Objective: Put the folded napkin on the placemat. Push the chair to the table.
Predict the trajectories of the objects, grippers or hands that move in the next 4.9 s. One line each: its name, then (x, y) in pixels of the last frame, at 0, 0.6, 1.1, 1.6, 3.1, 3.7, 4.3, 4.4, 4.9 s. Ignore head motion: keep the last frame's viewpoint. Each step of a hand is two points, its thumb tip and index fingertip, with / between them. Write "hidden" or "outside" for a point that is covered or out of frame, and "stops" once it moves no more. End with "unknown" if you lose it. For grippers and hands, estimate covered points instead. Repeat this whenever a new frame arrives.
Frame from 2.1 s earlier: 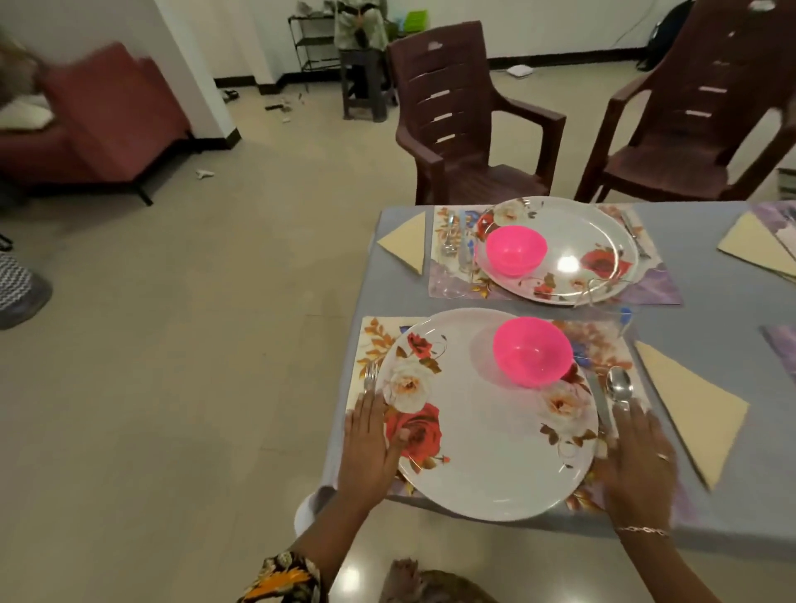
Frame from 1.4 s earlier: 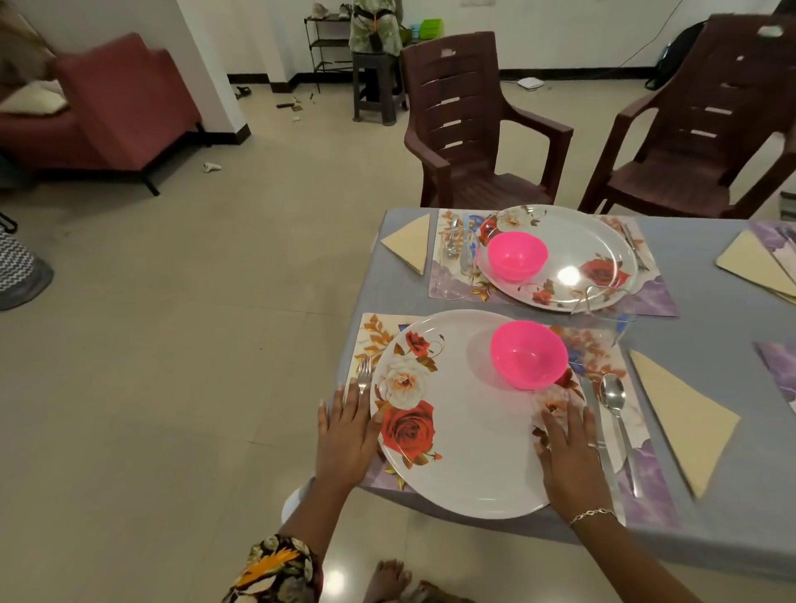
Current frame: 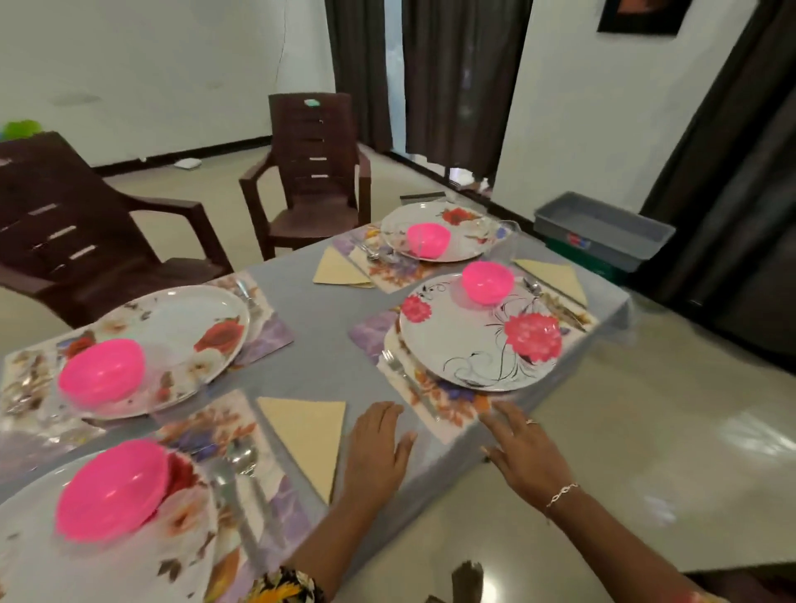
left hand: (412, 421)/(404, 415) (438, 369)/(411, 377) (446, 371)/(416, 361) (496, 330)/(462, 335) (629, 256)/(606, 264) (596, 229)/(577, 244) (639, 265)/(620, 271) (669, 275)/(651, 283) outside
right hand: (486, 450)/(483, 424) (534, 352)/(535, 321) (530, 348)/(526, 315) (558, 315)/(555, 323) (686, 273)/(675, 279) (617, 245)/(610, 234) (630, 232)/(606, 243) (643, 241)/(619, 252) (764, 326)/(756, 324)

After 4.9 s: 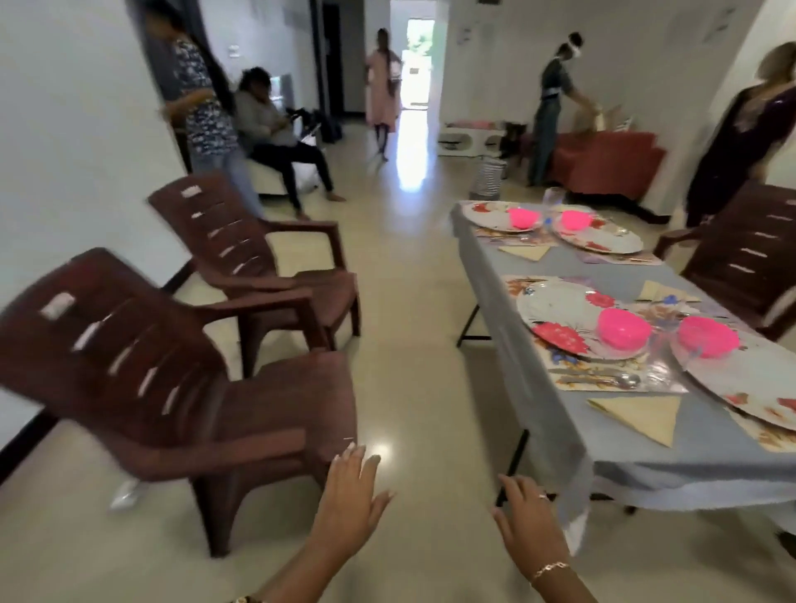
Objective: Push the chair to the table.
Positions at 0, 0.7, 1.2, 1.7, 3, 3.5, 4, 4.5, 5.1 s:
maroon plastic armchair: (211, 404) (211, 404) (211, 404) (211, 404) (205, 382) (222, 376) (243, 376) (282, 376) (326, 376)
left hand: (388, 471)/(374, 469) outside outside outside/(2, 302) (69, 282)/(78, 291) (86, 279)/(94, 288) (131, 271)/(137, 280) (178, 272)/(188, 278) (228, 278)/(239, 283)
right hand: (488, 529)/(495, 492) outside/(69, 576) (10, 381)/(26, 365) (64, 324)/(73, 314) (6, 336)/(23, 337) (20, 340)/(55, 336) (73, 327)/(97, 326) (126, 343)/(134, 333) (184, 350)/(193, 332)

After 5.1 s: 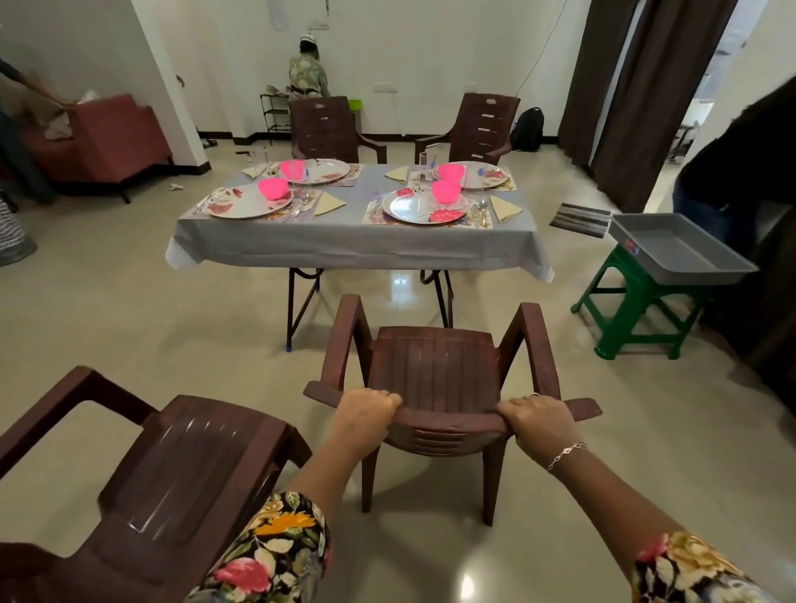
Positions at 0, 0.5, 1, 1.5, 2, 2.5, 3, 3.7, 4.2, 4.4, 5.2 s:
maroon plastic armchair: (435, 388) (431, 360) (427, 343) (429, 333) (434, 334) (440, 337) stops
maroon plastic armchair: (162, 504) (162, 504) (162, 504) (162, 504) (162, 504) (162, 504) (162, 504) (93, 536) (71, 545) (66, 539) (115, 446)
left hand: (396, 404)/(402, 394) (390, 350)/(393, 345) (387, 322)/(391, 317) (390, 306)/(394, 305) (370, 348)/(382, 306) (222, 555)/(235, 492) outside outside outside outside outside
right hand: (526, 449)/(508, 432) (505, 382)/(489, 370) (491, 354)/(477, 341) (490, 342)/(480, 332) (474, 384)/(475, 328) (328, 540)/(324, 481) outside/(23, 562) outside outside outside outside

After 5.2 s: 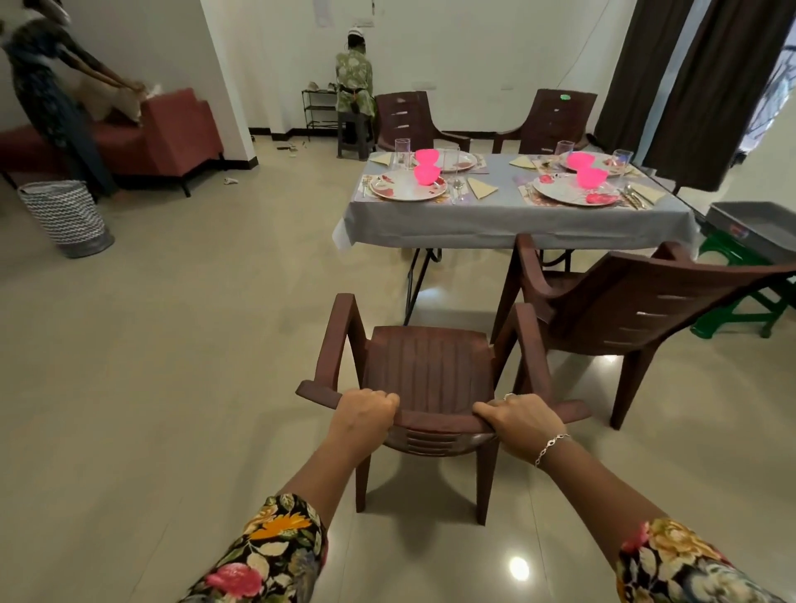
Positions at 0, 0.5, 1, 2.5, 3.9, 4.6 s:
maroon plastic armchair: (429, 392) (426, 358) (423, 327) (426, 309) (439, 300) (439, 300)
left hand: (387, 402)/(390, 398) (393, 335)/(393, 336) (386, 282)/(387, 284) (384, 250)/(387, 254) (279, 428)/(274, 397) (118, 418)/(124, 397)
right hand: (487, 415)/(472, 406) (479, 342)/(462, 335) (456, 289)/(445, 283) (450, 259)/(441, 257) (394, 459)/(384, 428) (204, 392)/(204, 376)

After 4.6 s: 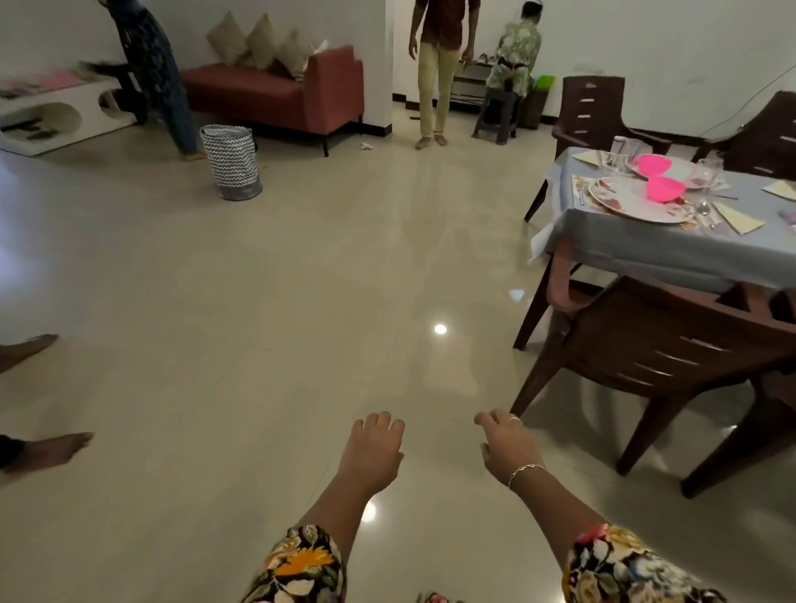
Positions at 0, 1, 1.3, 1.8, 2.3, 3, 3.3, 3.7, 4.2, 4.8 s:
left hand: (400, 446)/(398, 417) (451, 221)/(450, 219) (454, 181)/(453, 182) (485, 149)/(483, 150) (510, 128)/(508, 130) (530, 96)/(530, 98) (548, 86)/(549, 88) (572, 88)/(577, 87) (598, 87)/(612, 75) (600, 85)/(604, 86)
right hand: (487, 438)/(477, 414) (500, 244)/(494, 239) (499, 198)/(496, 195) (524, 158)/(522, 156) (540, 135)/(539, 133) (554, 110)/(556, 111) (571, 100)/(574, 101) (590, 103)/(593, 104) (596, 95)/(599, 95) (579, 80)/(584, 87)

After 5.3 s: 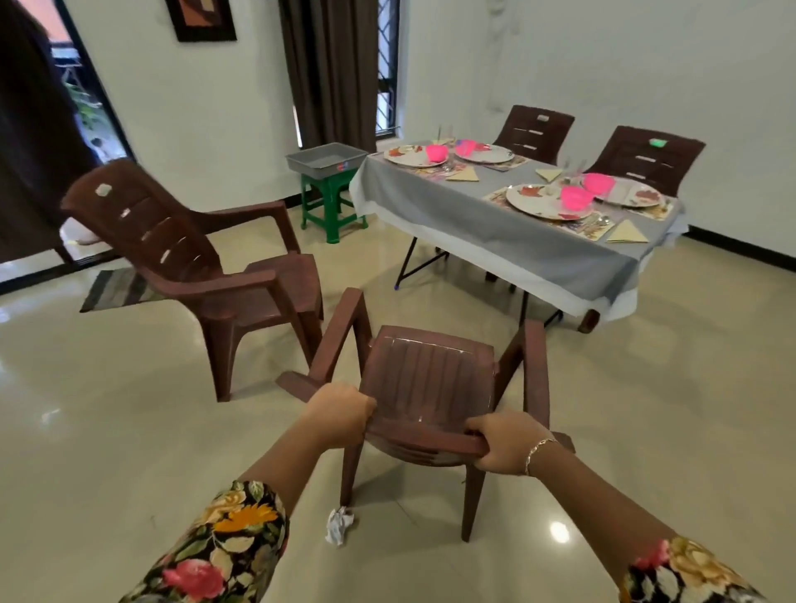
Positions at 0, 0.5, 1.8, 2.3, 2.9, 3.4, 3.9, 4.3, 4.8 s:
maroon plastic armchair: (429, 398) (406, 396) (419, 324) (437, 296) (444, 278) (448, 265) (447, 264) (441, 273) (441, 273)
left hand: (361, 413)/(363, 414) (329, 390)/(334, 392) (342, 274)/(348, 282) (376, 252)/(377, 258) (381, 247)/(383, 240) (389, 238)/(394, 228) (395, 238)/(398, 231) (370, 252)/(383, 226) (224, 283)/(238, 264)
right hand: (469, 455)/(459, 432) (415, 435)/(416, 427) (399, 309)/(399, 306) (432, 309)/(428, 293) (444, 277)/(442, 265) (449, 242)/(451, 251) (449, 247)/(451, 250) (420, 276)/(421, 252) (279, 316)/(278, 293)

